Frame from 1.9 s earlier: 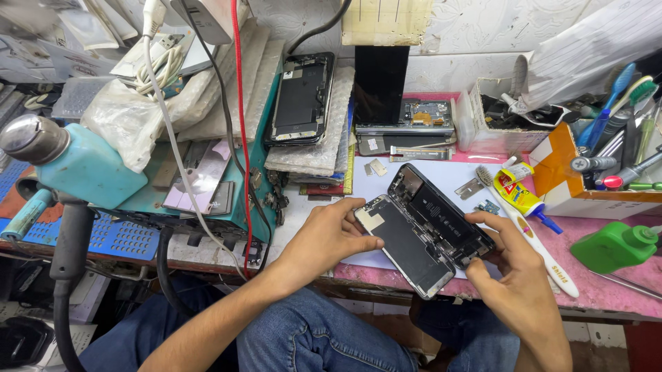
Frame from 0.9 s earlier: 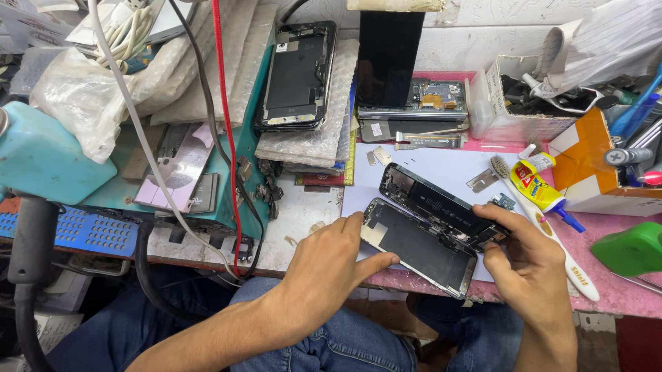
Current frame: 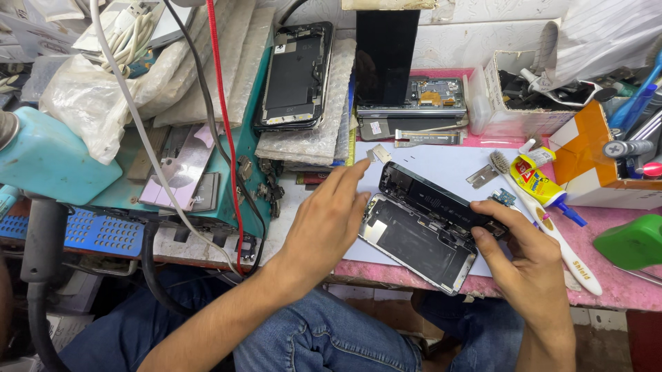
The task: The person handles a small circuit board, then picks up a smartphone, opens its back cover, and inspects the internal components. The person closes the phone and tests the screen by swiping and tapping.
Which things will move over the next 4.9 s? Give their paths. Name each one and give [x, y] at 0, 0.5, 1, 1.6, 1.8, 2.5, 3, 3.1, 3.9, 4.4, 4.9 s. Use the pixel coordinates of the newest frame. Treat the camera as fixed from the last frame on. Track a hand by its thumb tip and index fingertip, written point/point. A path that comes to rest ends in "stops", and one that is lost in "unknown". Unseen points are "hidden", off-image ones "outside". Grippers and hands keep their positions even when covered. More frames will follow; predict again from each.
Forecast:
left hand: [367, 199]/[366, 164] [379, 191]/[386, 169] [379, 195]/[380, 181] [371, 207]/[364, 198] [368, 208]/[365, 198] stops
right hand: [473, 235]/[476, 207] [474, 233]/[478, 206] [444, 295]/[468, 264] [470, 268]/[477, 249] [473, 268]/[483, 253] [464, 280]/[473, 270] [467, 280]/[474, 269] [468, 280]/[475, 269] [466, 274]/[476, 266] [461, 274]/[465, 253] [461, 273]/[460, 253]

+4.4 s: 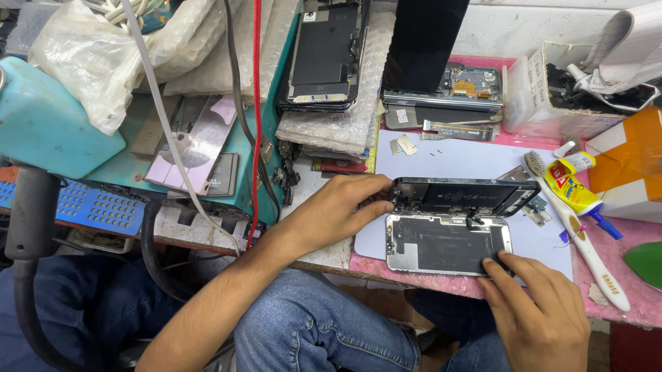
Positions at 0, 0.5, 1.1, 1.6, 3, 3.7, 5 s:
black smartphone with hinged-open display: [455, 224] [456, 225] [456, 224] [461, 201] [461, 202] [452, 205] [453, 208]
left hand: [393, 210]/[393, 189] [395, 208]/[394, 191] [395, 209]/[395, 189] [392, 210]/[393, 192] [396, 208]/[399, 169] [395, 237]/[405, 149] [394, 236]/[407, 156]
right hand: [484, 282]/[493, 260] [486, 281]/[489, 261] [491, 277]/[501, 257] [500, 228]/[542, 196] [487, 217]/[537, 183] [485, 219]/[532, 177] [509, 229]/[551, 210]

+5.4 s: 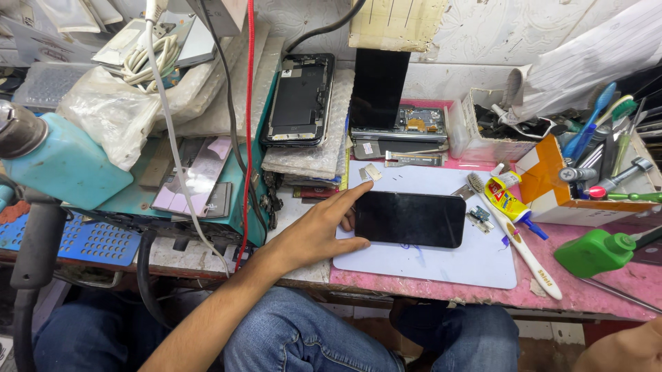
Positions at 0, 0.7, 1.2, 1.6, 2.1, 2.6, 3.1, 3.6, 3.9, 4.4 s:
black smartphone with hinged-open display: [410, 219] [411, 220] [409, 220] [408, 220] [408, 221] [412, 222] [418, 221] [422, 222] [423, 221] [418, 225]
green plastic bottle: [592, 253] [597, 252] [604, 247] stops

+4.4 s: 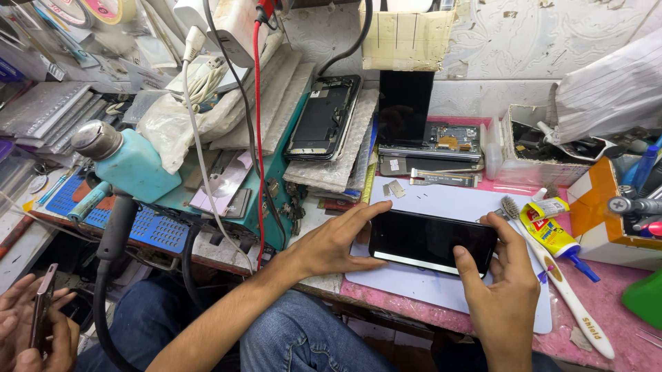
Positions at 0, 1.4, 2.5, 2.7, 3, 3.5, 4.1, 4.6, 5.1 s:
right hand: [459, 249]/[487, 217] [446, 261]/[473, 238] [443, 263]/[455, 247] [442, 263]/[454, 247] [449, 264]/[466, 241] [470, 266]/[494, 226] [462, 262]/[489, 236] [442, 269]/[456, 254] [437, 269]/[460, 241]

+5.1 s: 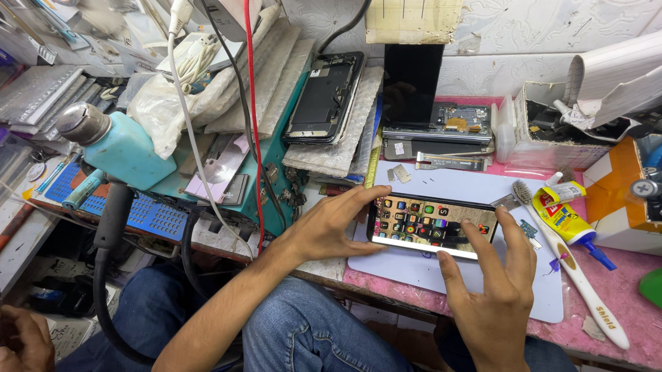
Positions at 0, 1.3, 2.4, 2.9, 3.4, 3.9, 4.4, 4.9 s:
black smartphone with hinged-open display: [433, 226] [430, 227] [431, 234] [429, 235] [425, 237] stops
left hand: [381, 249]/[387, 186] [378, 253]/[386, 194] [378, 263]/[382, 192] [377, 263]/[383, 195] [376, 267]/[391, 197] [375, 269]/[390, 203] stops
right hand: [441, 256]/[466, 226] [425, 261]/[470, 212] [437, 265]/[472, 239] [436, 265]/[485, 218] [433, 267]/[480, 219] stops

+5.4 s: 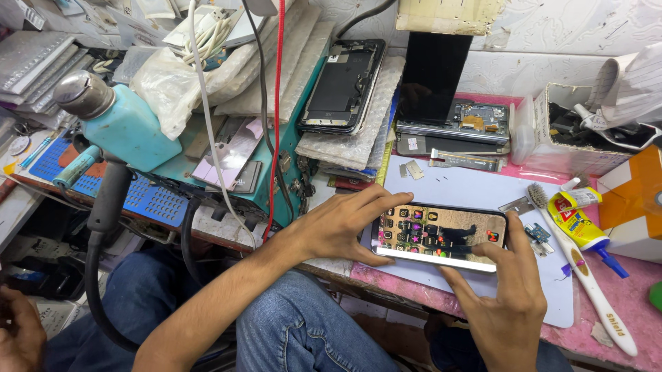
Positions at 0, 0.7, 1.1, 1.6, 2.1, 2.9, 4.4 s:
black smartphone with hinged-open display: [440, 236] [441, 235] [440, 235] [441, 236] [439, 235] [440, 239] [432, 247]
left hand: [387, 267]/[410, 197] [388, 264]/[412, 196] [388, 266]/[411, 197] [388, 264]/[409, 194] [386, 266]/[406, 198] [378, 277]/[399, 201] [388, 257]/[391, 228]
right hand: [445, 266]/[481, 243] [447, 268]/[483, 234] [445, 267]/[481, 251] [446, 264]/[514, 228] [449, 265]/[503, 224] [470, 271]/[496, 241] [471, 266]/[490, 247]

